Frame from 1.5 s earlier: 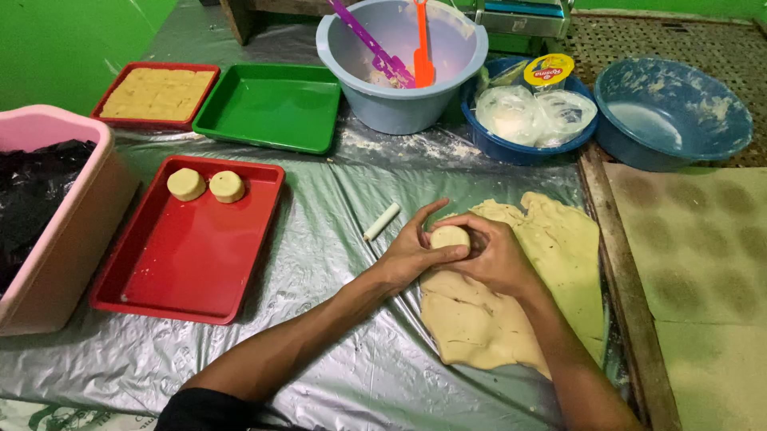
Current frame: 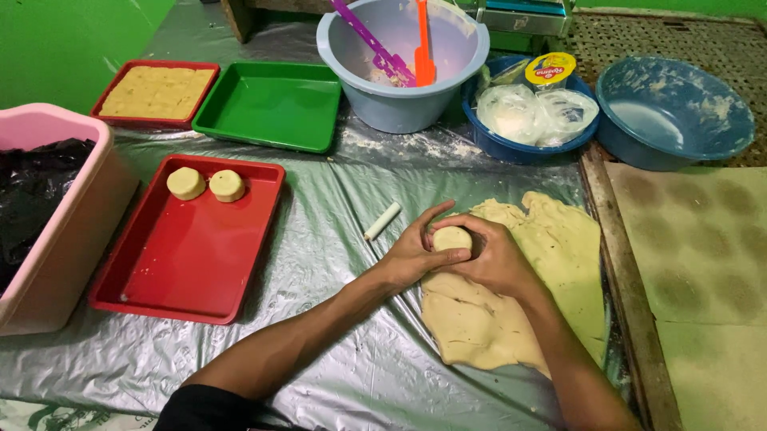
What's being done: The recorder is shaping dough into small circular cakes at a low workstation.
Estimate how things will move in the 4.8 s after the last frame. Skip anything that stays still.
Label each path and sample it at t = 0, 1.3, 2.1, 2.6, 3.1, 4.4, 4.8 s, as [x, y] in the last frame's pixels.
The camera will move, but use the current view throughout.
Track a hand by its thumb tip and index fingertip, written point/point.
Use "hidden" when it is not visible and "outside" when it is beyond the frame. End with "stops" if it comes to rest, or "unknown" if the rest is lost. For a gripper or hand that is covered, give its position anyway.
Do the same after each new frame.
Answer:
left hand: [464, 257]/[452, 201] [466, 255]/[455, 204] [461, 247]/[454, 207] [461, 235]/[456, 208] [462, 246]/[452, 203] [461, 245]/[452, 205] [457, 229]/[460, 212]

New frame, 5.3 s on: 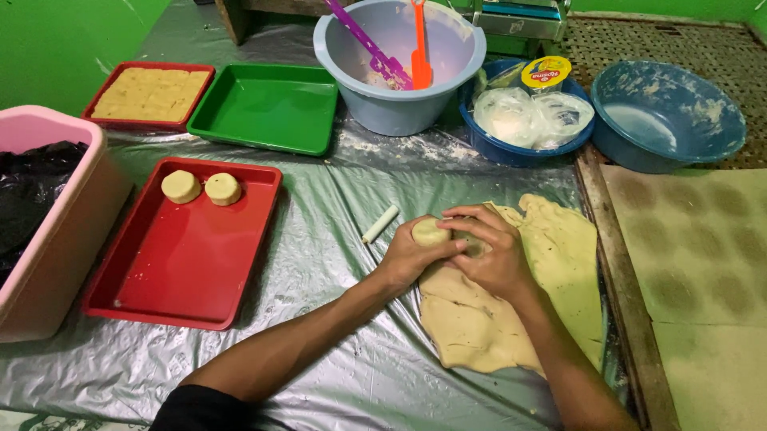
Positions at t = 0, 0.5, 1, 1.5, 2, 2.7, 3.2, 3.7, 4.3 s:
round dough cake: [430, 232] [429, 236] [435, 234] [446, 240] [448, 241] [466, 245] [467, 245] [458, 240] [468, 226]
left hand: [466, 249]/[452, 235] [473, 254]/[462, 237] [468, 242]/[465, 230] [449, 213]/[459, 235] [468, 243]/[463, 248] [467, 256]/[467, 243] [464, 255]/[467, 242] [460, 238]/[461, 236] [448, 222]/[469, 237]
right hand: [440, 252]/[438, 225] [442, 247]/[430, 218] [435, 252]/[437, 230] [427, 264]/[432, 214] [432, 267]/[431, 224] [434, 263]/[445, 237] [433, 264]/[436, 233] [439, 257]/[440, 228] [469, 250]/[473, 202]

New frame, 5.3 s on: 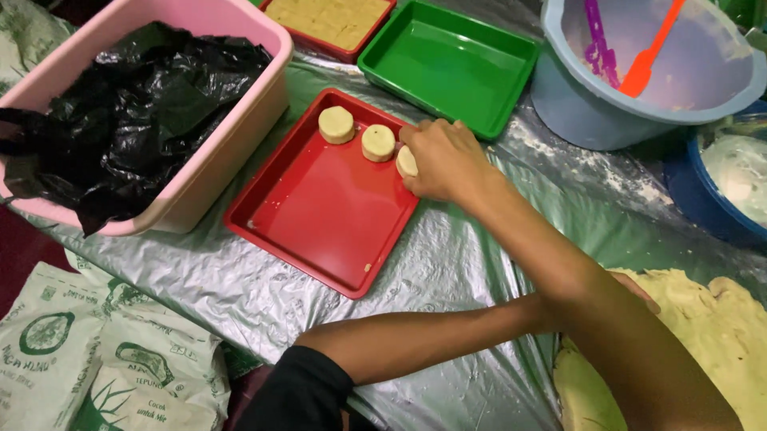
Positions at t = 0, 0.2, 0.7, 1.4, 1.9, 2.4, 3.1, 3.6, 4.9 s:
left hand: [617, 298]/[636, 293] [626, 303]/[643, 300] [633, 307]/[646, 310] [643, 317]/[646, 324] [640, 319]/[643, 322] [636, 339]/[649, 323] [659, 339]/[663, 331] [656, 342]/[664, 336] [675, 381]/[686, 333]
right hand: [409, 176]/[411, 148] [408, 183]/[405, 152] [399, 178]/[402, 151] [365, 147]/[383, 131] [363, 149]/[382, 123] [505, 207]/[500, 198] [671, 280]/[677, 282] [671, 280]/[680, 296] outside

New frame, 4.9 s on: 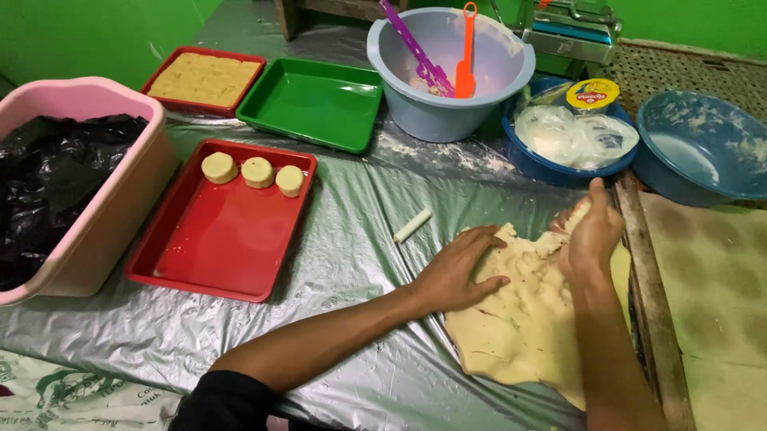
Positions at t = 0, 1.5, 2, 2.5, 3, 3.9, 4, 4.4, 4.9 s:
small lump of dough: [578, 217] [446, 237] [477, 245] [517, 240] [458, 237] [461, 254] [461, 258] stops
left hand: [504, 284]/[503, 247] [450, 194]/[450, 244] [465, 209]/[498, 211] [456, 211]/[481, 212] [447, 202]/[483, 222] [477, 223]/[455, 263] [478, 230]/[460, 266] [472, 246]/[476, 265] [474, 247]/[476, 265]
right hand: [604, 175]/[580, 212] [477, 225]/[479, 195] [450, 239]/[454, 208] [497, 208]/[488, 251] [459, 247]/[461, 203] [546, 222]/[538, 203] [539, 235]/[533, 217] [532, 253]/[530, 233] [535, 241]/[529, 238]

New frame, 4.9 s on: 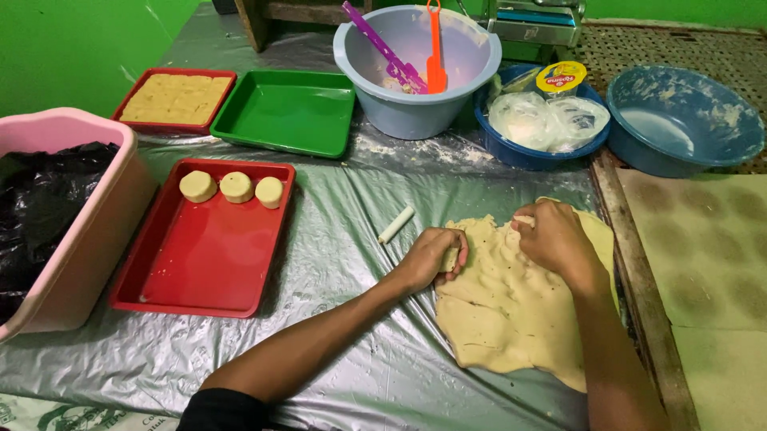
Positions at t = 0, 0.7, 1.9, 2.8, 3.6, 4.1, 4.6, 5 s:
small lump of dough: [449, 257] [437, 249] [428, 236] [454, 231] [436, 253] [455, 253] [447, 250] [455, 259]
left hand: [459, 243]/[464, 261] [433, 231]/[479, 218] [450, 213]/[436, 249] [424, 191]/[456, 207] [423, 196]/[464, 191] [477, 245]/[488, 235] [471, 217]/[455, 256] [475, 238]/[466, 263]
right hand: [522, 231]/[515, 228] [533, 212]/[530, 207] [469, 222]/[468, 203] [436, 243]/[439, 211] [444, 266]/[427, 237] [446, 275]/[456, 208] [522, 225]/[516, 209] [523, 238]/[525, 219]

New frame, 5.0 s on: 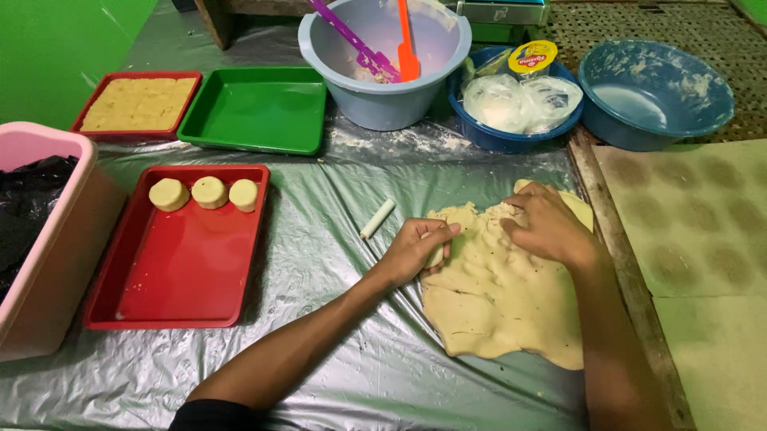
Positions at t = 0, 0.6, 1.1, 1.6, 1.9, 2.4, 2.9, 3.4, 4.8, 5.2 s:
small lump of dough: [435, 251] [433, 247] [427, 234] [416, 228] [417, 231] [433, 242] [429, 247] [423, 232] [484, 236] [423, 237]
left hand: [454, 229]/[446, 254] [456, 235]/[446, 253] [450, 233]/[454, 223] [443, 220]/[453, 213] [454, 220]/[436, 244] [446, 214]/[455, 225] [439, 220]/[437, 252] [442, 215]/[432, 249] [426, 203]/[458, 200] [447, 212]/[463, 200]
right hand: [503, 224]/[505, 205] [513, 221]/[512, 212] [528, 191]/[534, 180] [441, 237]/[437, 223] [450, 223]/[445, 206] [460, 202]/[456, 199] [454, 206]/[451, 209] [453, 201]/[449, 214] [457, 204]/[460, 250] [409, 255]/[414, 192]

